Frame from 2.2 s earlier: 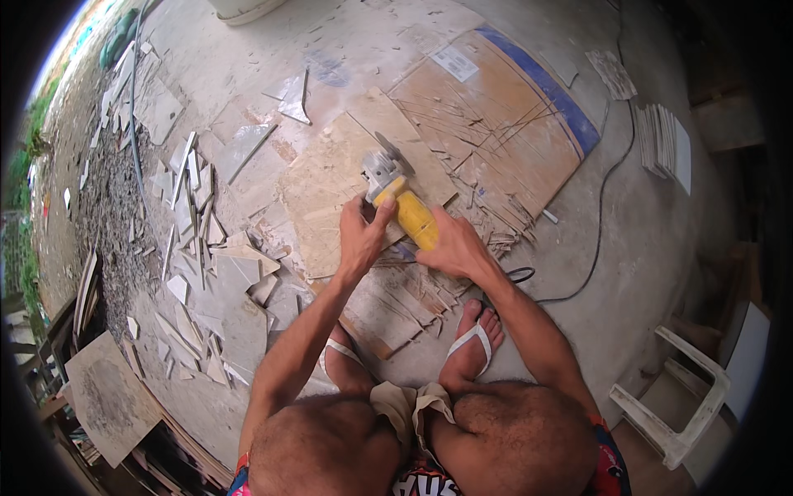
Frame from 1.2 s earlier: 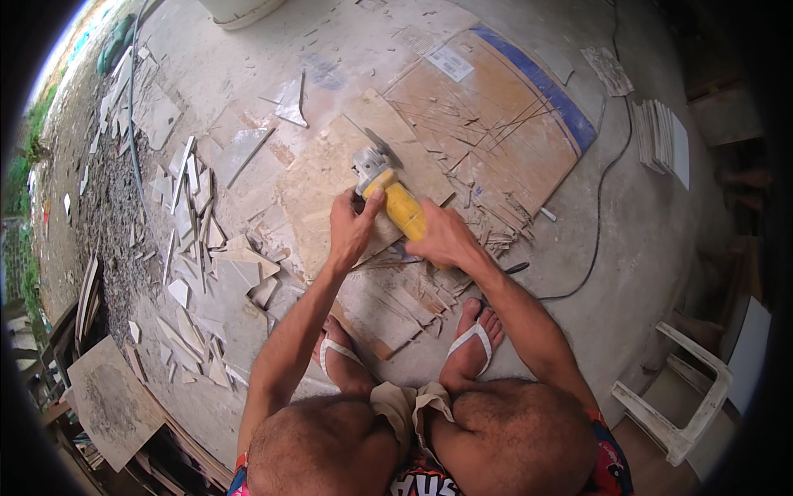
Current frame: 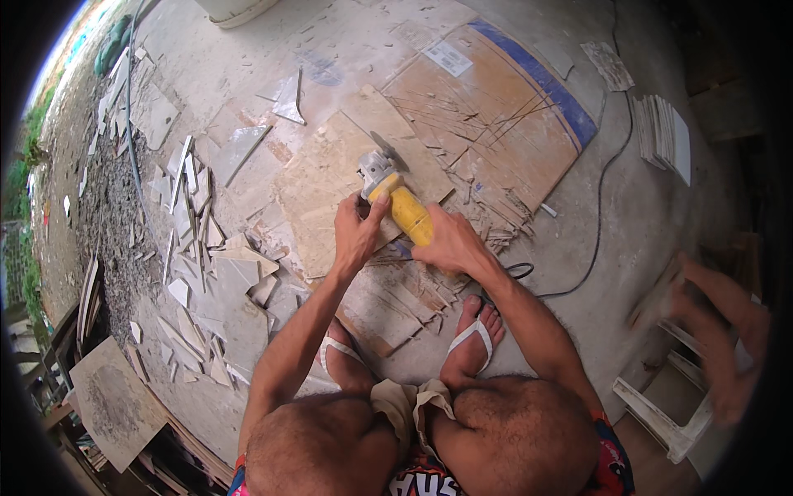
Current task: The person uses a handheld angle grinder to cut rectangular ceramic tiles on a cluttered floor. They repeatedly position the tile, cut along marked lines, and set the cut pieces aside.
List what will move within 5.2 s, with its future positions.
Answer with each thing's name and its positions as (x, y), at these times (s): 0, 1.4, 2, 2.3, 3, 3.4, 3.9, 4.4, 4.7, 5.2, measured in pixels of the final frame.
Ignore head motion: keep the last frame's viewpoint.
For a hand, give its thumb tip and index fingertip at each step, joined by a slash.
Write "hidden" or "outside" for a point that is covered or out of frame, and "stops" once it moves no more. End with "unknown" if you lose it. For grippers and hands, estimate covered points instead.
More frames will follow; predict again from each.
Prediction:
yellow angle grinder: (400, 201) (409, 215) (418, 217) (447, 190) (506, 213) (523, 206) (527, 207) (505, 197) (498, 201) (495, 198)
large beige ceramic tile: (353, 182) (353, 182) (353, 182) (353, 182) (358, 196) (378, 214) (384, 164) (384, 166) (385, 160) (385, 160)
left hand: (384, 194)/(377, 203) (400, 215)/(380, 215) (406, 218)/(385, 208) (367, 179)/(345, 159) (294, 151)/(292, 169) (306, 188)/(318, 206) (322, 180)/(334, 185) (351, 218)/(336, 186) (361, 213)/(350, 184) (362, 217)/(337, 186)
right hand: (419, 250)/(433, 223) (430, 266)/(443, 238) (437, 265)/(450, 237) (454, 251)/(466, 216) (488, 266)/(503, 241) (501, 261)/(515, 233) (503, 264)/(514, 238) (488, 257)/(500, 229) (479, 259)/(489, 223) (477, 253)/(488, 220)

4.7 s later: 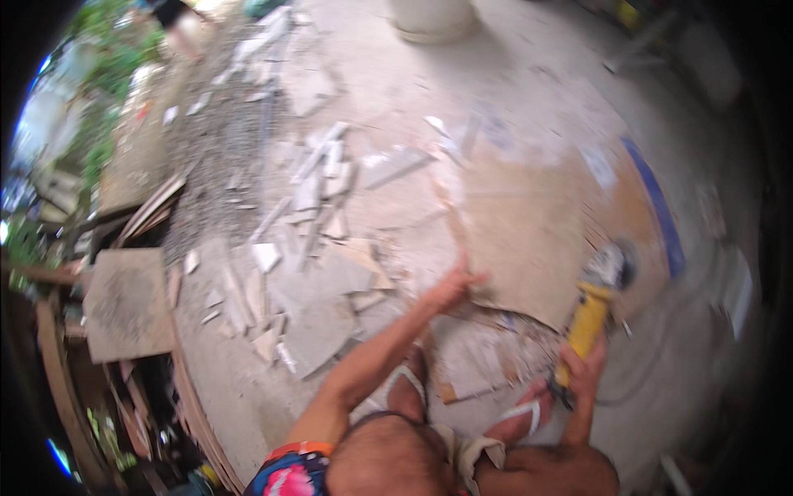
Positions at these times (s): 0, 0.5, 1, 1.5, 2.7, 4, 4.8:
yellow angle grinder: (593, 306) (593, 303) (559, 260) (524, 222) (525, 225) (525, 222) (527, 229)
left hand: (483, 274)/(475, 242) (477, 276)/(466, 239) (527, 257)/(514, 238) (520, 211)/(511, 214) (521, 214)/(509, 211) (521, 210)/(505, 215) (524, 217)/(507, 219)
right hand: (562, 349)/(578, 321) (563, 344)/(579, 319) (541, 307)/(561, 289) (511, 268)/(533, 254) (512, 269)/(533, 257) (512, 267)/(533, 257) (513, 276)/(535, 263)

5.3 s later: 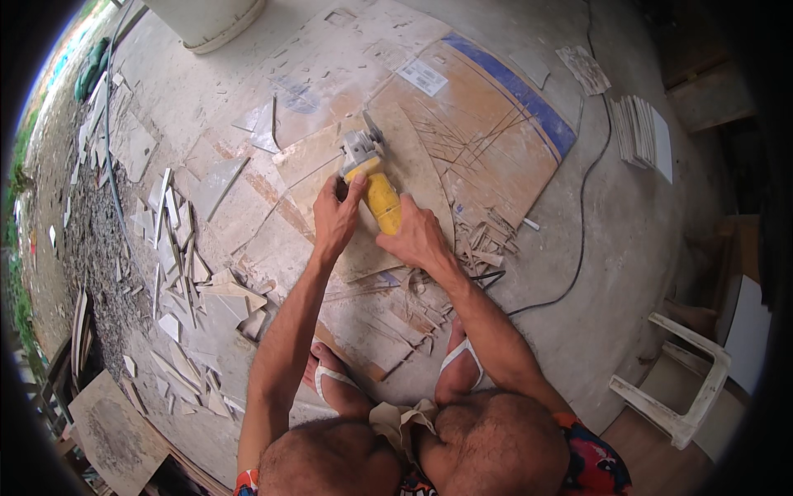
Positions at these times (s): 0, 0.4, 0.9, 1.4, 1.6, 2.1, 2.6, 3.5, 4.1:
yellow angle grinder: (375, 182) (378, 186) (380, 190) (384, 196) (383, 197) (385, 198) (389, 207) (368, 175) (374, 185)
left hand: (362, 172)/(354, 186) (364, 178)/(356, 191) (368, 185)/(358, 194) (370, 189)/(362, 202) (370, 191)/(361, 205) (371, 193)/(362, 198) (376, 202)/(367, 206) (354, 167)/(347, 182) (362, 178)/(351, 188)
right hand: (385, 235)/(403, 211) (388, 240)/(405, 215) (391, 245)/(408, 221) (394, 251)/(411, 227) (394, 252)/(411, 228) (394, 253)/(411, 229) (398, 261)/(416, 236) (379, 228)/(397, 206) (384, 240)/(402, 217)

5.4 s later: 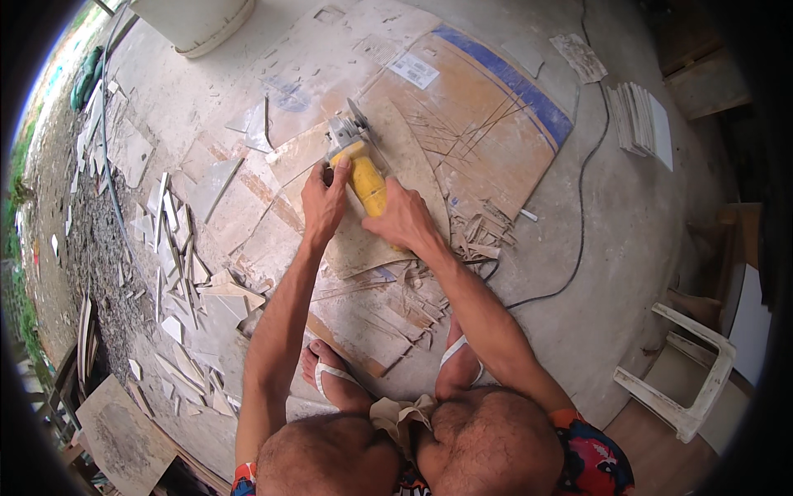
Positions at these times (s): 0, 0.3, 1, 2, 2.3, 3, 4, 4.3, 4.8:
yellow angle grinder: (359, 166) (364, 173) (375, 188) (363, 173) (372, 187) (384, 205) (384, 203) (382, 198) (394, 195)
left hand: (347, 159)/(338, 172) (352, 165)/(342, 179) (365, 182)/(353, 191) (350, 164)/(343, 174) (359, 180)/(351, 193) (371, 201)/(361, 201) (369, 197)/(362, 209) (366, 192)/(361, 204) (334, 182)/(326, 174)
right hand: (371, 221)/(389, 198) (376, 228)/(393, 203) (386, 244)/(404, 217) (375, 227)/(393, 203) (385, 241)/(401, 216) (396, 261)/(413, 233) (395, 256)/(413, 231) (395, 253)/(411, 228) (403, 251)/(422, 225)

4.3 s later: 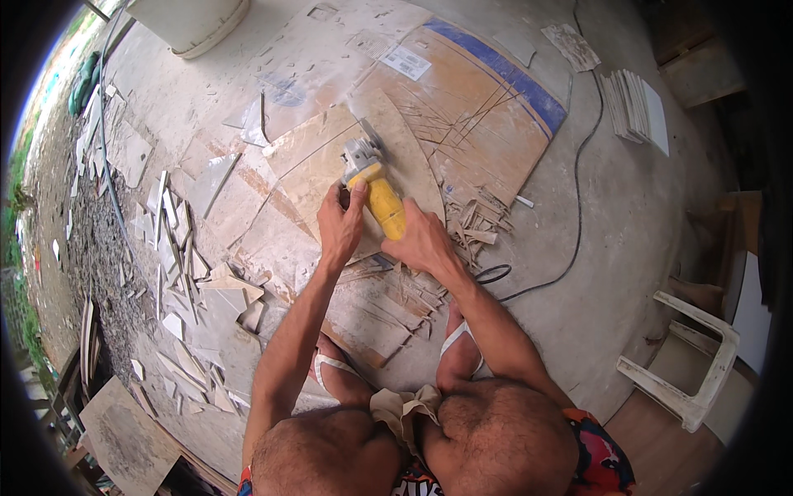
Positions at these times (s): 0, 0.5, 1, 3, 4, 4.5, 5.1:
yellow angle grinder: (377, 187) (387, 184) (466, 178) (340, 200) stops
large beige ceramic tile: (359, 176) (359, 176) (364, 182) (360, 192) stops
left hand: (360, 181)/(356, 195) (328, 172)/(321, 166) (323, 147)/(289, 133) (327, 196)/(323, 208) (329, 194)/(323, 202) stops
right hand: (390, 242)/(406, 217) (398, 239)/(416, 213) (447, 229)/(466, 210) (351, 252)/(368, 226) stops

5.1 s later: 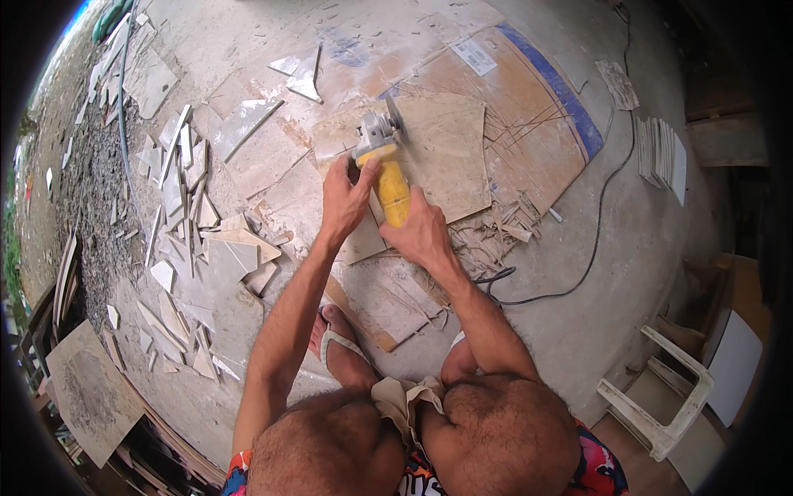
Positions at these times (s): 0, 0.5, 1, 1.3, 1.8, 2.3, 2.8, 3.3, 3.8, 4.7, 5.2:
yellow angle grinder: (385, 167) (385, 167) (388, 173) (391, 178) (395, 186) (393, 182) (393, 184) (390, 178) (389, 181) (393, 189) (396, 194)
left hand: (377, 159)/(366, 165) (376, 160)/(364, 168) (381, 166)/(369, 169) (382, 171)/(369, 172) (383, 179)/(369, 177) (382, 175)/(370, 175) (380, 178)/(367, 172) (379, 169)/(368, 162) (375, 169)/(370, 166) (379, 179)/(372, 176) (383, 187)/(373, 179)
right hand: (388, 224)/(409, 203) (387, 224)/(409, 203) (390, 231)/(412, 209) (392, 235)/(415, 212) (395, 243)/(417, 219) (394, 240)/(416, 215) (393, 240)/(415, 216) (393, 234)/(416, 212) (391, 236)/(412, 213) (394, 244)/(417, 221) (397, 249)/(419, 226)

